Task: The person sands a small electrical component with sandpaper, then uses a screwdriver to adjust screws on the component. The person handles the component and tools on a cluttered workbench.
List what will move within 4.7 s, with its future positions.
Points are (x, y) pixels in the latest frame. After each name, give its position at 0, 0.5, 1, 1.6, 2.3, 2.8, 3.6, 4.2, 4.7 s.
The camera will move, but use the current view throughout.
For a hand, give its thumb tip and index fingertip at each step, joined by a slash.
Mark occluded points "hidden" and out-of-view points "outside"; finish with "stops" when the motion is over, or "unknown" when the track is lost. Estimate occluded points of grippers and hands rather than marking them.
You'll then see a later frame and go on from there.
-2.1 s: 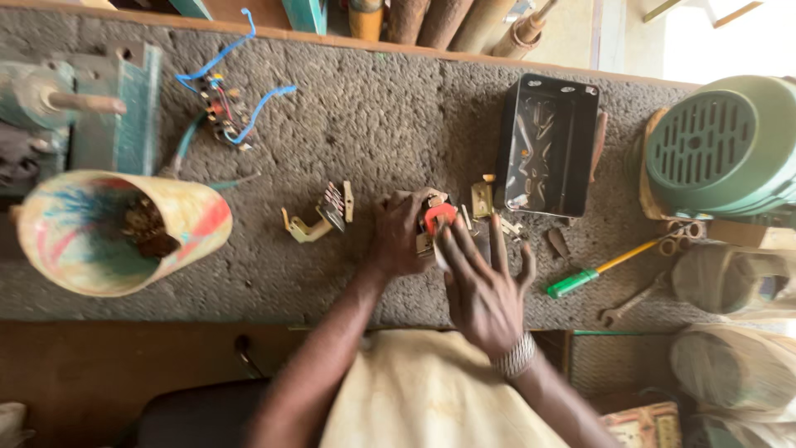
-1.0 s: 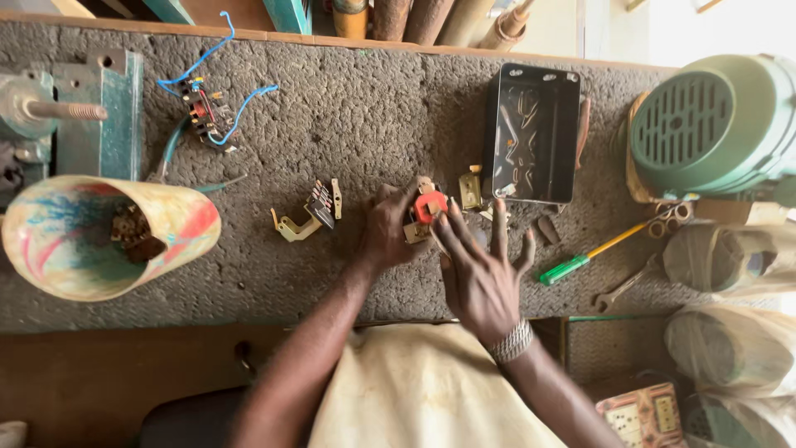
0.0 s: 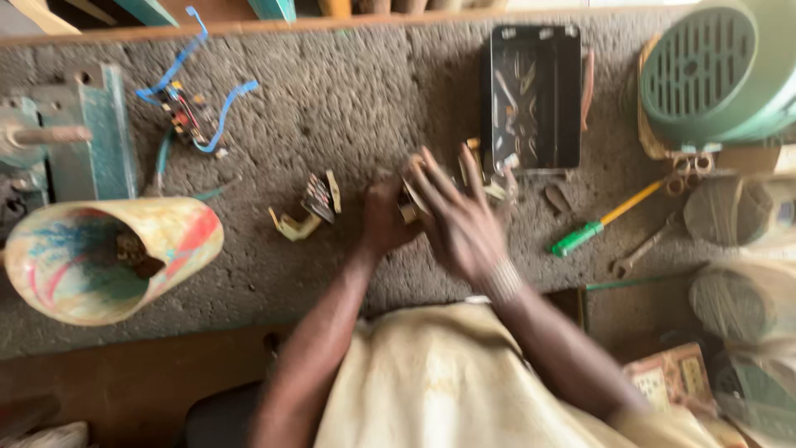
electrical component with red coil: (417, 204) (424, 191) (414, 200) (423, 192) (434, 181) (438, 192) (422, 216) (419, 212) (430, 209)
piece of sandpaper: (427, 190) (429, 215) (415, 158) (417, 190) (421, 201) (494, 252) (407, 194) (423, 180) (513, 179)
left hand: (437, 209)/(420, 162) (436, 209)/(410, 156) (435, 197)/(430, 179) (442, 212)/(424, 164) (436, 203)/(433, 177) (443, 219)/(417, 157) (439, 215)/(433, 187) (436, 217)/(430, 188) (444, 232)/(417, 166)
right hand: (422, 210)/(413, 162) (429, 221)/(419, 179) (414, 201)/(407, 159) (396, 243)/(416, 172) (399, 245)/(428, 173) (504, 260)/(499, 250) (426, 221)/(424, 173) (395, 252)/(428, 176) (517, 198)/(523, 165)

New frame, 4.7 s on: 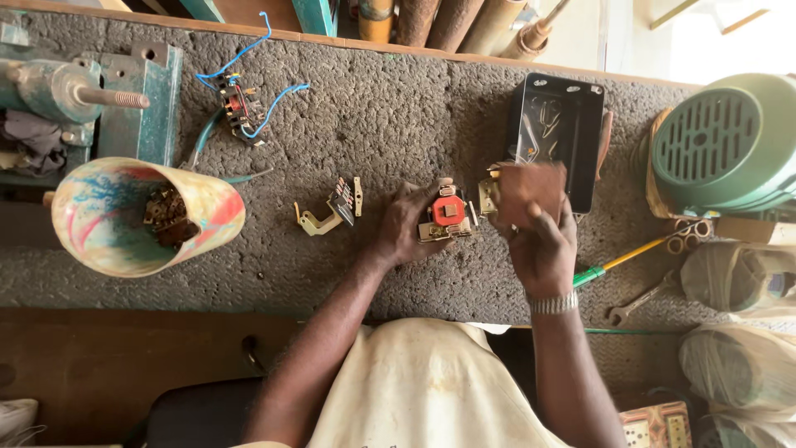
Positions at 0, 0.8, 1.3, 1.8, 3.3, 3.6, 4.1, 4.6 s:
electrical component with red coil: (448, 215) (445, 217) (444, 223) (439, 226) (455, 211) (453, 198) (442, 219) (432, 213)
piece of sandpaper: (530, 194) (468, 186) (476, 203) (459, 181) (515, 197) (441, 211) (458, 186) (446, 174)
left hand: (457, 239)/(442, 173) (444, 241)/(453, 184) (450, 238)/(452, 186) (449, 235)/(453, 193) (454, 237)/(447, 178) (449, 214)/(454, 182) (452, 231)/(455, 192) (452, 215)/(446, 184)
right hand: (533, 210)/(540, 184) (460, 215)/(464, 185) (458, 211)/(464, 188) (446, 206)/(447, 197) (511, 207)/(511, 195) (414, 248)/(450, 187) (440, 245)/(465, 194) (449, 207)/(455, 168)

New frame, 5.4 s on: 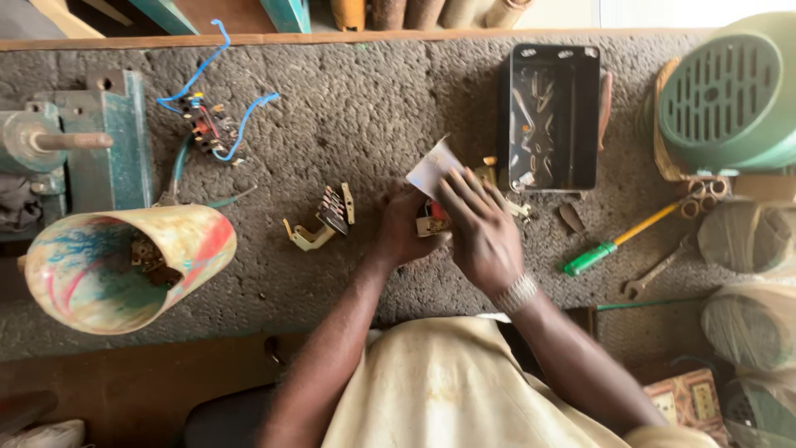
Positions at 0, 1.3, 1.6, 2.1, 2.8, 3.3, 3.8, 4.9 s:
electrical component with red coil: (437, 215) (454, 204) (449, 200) (434, 218) (451, 206) (432, 217) (450, 204) (441, 227)
piece of sandpaper: (437, 172) (507, 196) (445, 228) (449, 175) (458, 226) (453, 166) (460, 223) (446, 196)
right hand: (455, 211)/(438, 174) (500, 213)/(495, 194) (442, 241)/(439, 198) (442, 220)/(438, 178) (447, 242)/(437, 198) (441, 208)/(440, 170) (446, 243)/(436, 202) (427, 244)/(441, 193)

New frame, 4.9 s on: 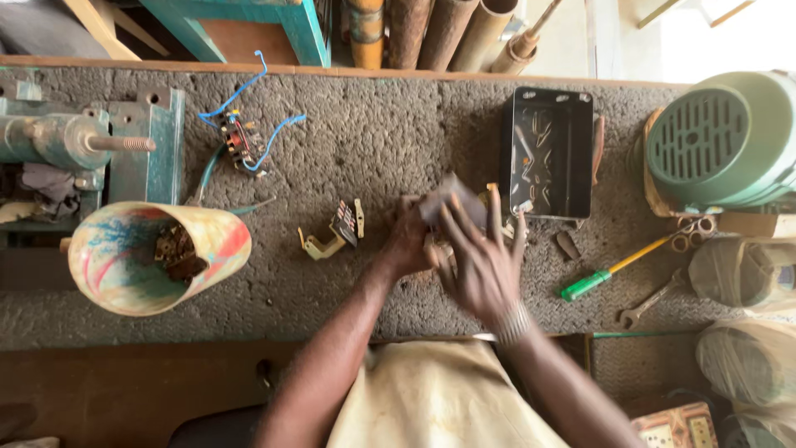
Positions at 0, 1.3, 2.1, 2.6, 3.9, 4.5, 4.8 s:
electrical component with red coil: (444, 239) (439, 240) (440, 222) (443, 221) (441, 224) (451, 216) (454, 213)
piece of sandpaper: (451, 205) (454, 212) (443, 177) (467, 219) (445, 185) (417, 321) (410, 318)
right hand: (433, 249)/(447, 203) (432, 265)/(454, 211) (423, 253)/(447, 199) (433, 267)/(456, 211) (424, 250)/(447, 195) (452, 299)/(456, 265) (437, 306)/(440, 294)

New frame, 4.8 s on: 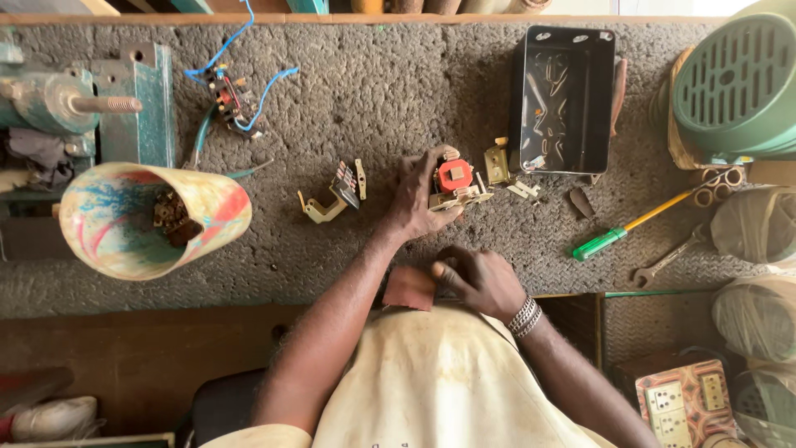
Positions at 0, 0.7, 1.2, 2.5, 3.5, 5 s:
electrical component with red coil: (455, 180) (456, 206) (460, 208) (460, 182) (435, 199) (446, 180)
piece of sandpaper: (410, 287) (494, 283) (554, 258) (464, 185) (436, 155) (453, 180)
left hand: (457, 212)/(443, 151) (463, 227)/(454, 168) (463, 230)/(457, 171) (464, 215)/(444, 153) (458, 212)/(448, 160) (450, 211)/(446, 154)
right hand: (437, 275)/(442, 263) (501, 297)/(490, 271) (557, 258)/(565, 233) (451, 207)/(456, 172) (418, 231)/(455, 164) (424, 245)/(459, 173)

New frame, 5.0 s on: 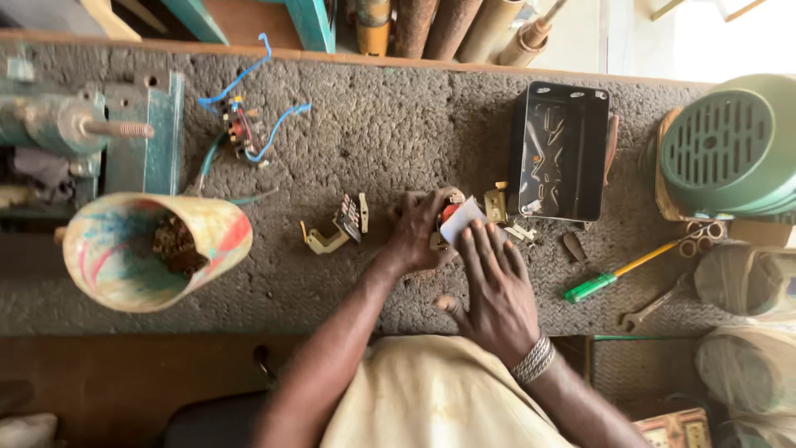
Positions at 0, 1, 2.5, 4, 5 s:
electrical component with red coil: (450, 215) (457, 208) (462, 215) (443, 226) (443, 232)
piece of sandpaper: (464, 223) (461, 224) (518, 191) (457, 194) (456, 198)
right hand: (433, 283)/(468, 214) (435, 281)/(463, 213) (522, 224)/(521, 210) (425, 254)/(469, 186) (416, 253)/(458, 183)

